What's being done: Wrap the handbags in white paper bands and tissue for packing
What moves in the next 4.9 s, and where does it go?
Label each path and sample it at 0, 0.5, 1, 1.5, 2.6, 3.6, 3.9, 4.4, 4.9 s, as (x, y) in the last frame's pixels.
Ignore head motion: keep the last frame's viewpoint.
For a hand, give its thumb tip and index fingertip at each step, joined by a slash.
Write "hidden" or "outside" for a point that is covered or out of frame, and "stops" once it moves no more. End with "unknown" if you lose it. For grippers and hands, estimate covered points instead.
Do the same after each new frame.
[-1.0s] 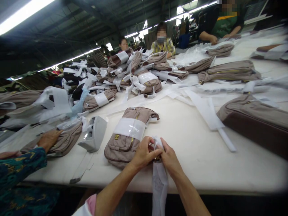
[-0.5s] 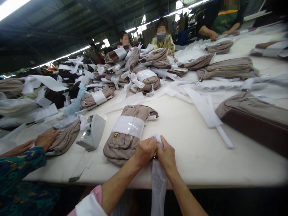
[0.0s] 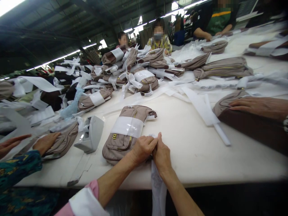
left hand: (155, 142)/(156, 142) (155, 138)/(156, 140) (150, 145)/(149, 146) (153, 146)/(151, 155) (145, 125)/(152, 141) (145, 124)/(153, 141) (146, 124)/(154, 138) (154, 144)/(153, 147) (147, 138)/(150, 139)
right hand: (154, 143)/(159, 133) (159, 142)/(154, 138) (155, 145)/(158, 137) (158, 145)/(162, 135) (160, 144)/(163, 141) (152, 155)/(154, 153) (153, 155)/(156, 149) (152, 146)/(151, 140) (201, 147)/(203, 139)

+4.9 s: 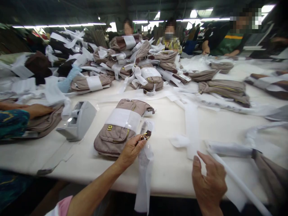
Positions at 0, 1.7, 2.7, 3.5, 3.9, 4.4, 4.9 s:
taupe handbag with white band and wrapped strap: (122, 126) hidden (117, 133) (118, 131) (117, 131) (119, 133) (120, 132)
narrow rolled white paper strip: (238, 183) (209, 95) (205, 102) stops
right hand: (197, 161)/(200, 153) (209, 80)/(217, 78) (146, 150)/(148, 155) (158, 137)/(160, 132) (162, 144)/(160, 144) (149, 144)/(148, 139) (147, 144)/(144, 141)

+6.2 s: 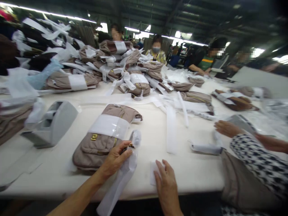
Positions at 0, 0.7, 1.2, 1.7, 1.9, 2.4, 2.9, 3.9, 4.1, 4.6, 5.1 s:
taupe handbag with white band and wrapped strap: (108, 134) (109, 135) (102, 136) stops
small white tissue piece: (155, 173) (150, 161) (145, 150) (132, 154) (128, 154) (122, 145) (121, 139) (124, 147) (125, 148) (123, 147) (125, 144)
left hand: (131, 150)/(133, 144) (131, 149)/(131, 143) (128, 151)/(131, 145) (132, 156)/(135, 150) (133, 156)/(131, 143) (134, 155)/(127, 148) (131, 150)/(130, 136) (136, 156)/(139, 150) (135, 154)/(137, 156) (134, 159)/(137, 147) (132, 157)/(135, 148)
right hand: (158, 171)/(156, 161) (148, 154)/(142, 140) (153, 150)/(152, 147) (138, 147)/(135, 142) (138, 148)/(135, 141) (141, 143)/(134, 142) (136, 135)/(130, 135) (144, 157)/(139, 157) (140, 156)/(136, 153) (138, 157)/(148, 142) (127, 163)/(124, 160)

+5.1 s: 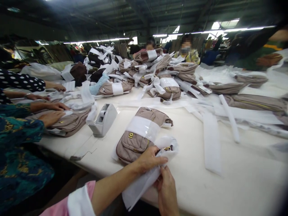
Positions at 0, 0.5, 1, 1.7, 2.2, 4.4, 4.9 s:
left hand: (169, 160)/(170, 152) (165, 160)/(166, 160) (164, 159)/(163, 159) (162, 159)/(161, 160) (160, 151)/(163, 151) unknown
right hand: (162, 165)/(158, 162) (156, 162)/(153, 157) (171, 161)/(173, 154) (169, 156)/(167, 145) (170, 152)/(177, 145) unknown

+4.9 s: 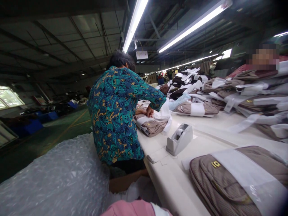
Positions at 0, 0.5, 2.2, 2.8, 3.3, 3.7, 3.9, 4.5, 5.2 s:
taupe handbag with white band and wrapped strap: hidden (248, 184) hidden hidden hidden (244, 180) (245, 180) (249, 181) (255, 182)
piece of clear tape: hidden hidden (174, 134) (167, 145) outside outside outside outside hidden

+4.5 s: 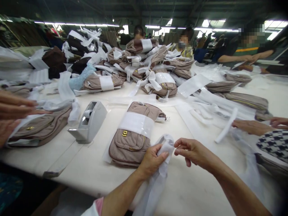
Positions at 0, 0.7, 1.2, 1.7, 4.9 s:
thin loose thread: hidden (193, 169) (193, 171) hidden (164, 176)
left hand: (169, 153)/(169, 152) (166, 148)/(164, 149) (167, 149)/(165, 150) (166, 149)/(166, 149) (168, 152)/(168, 149)
right hand: (175, 150)/(176, 150) (198, 171)/(192, 168) (178, 147)/(177, 152) (168, 144)/(166, 147) (147, 155)/(155, 163)

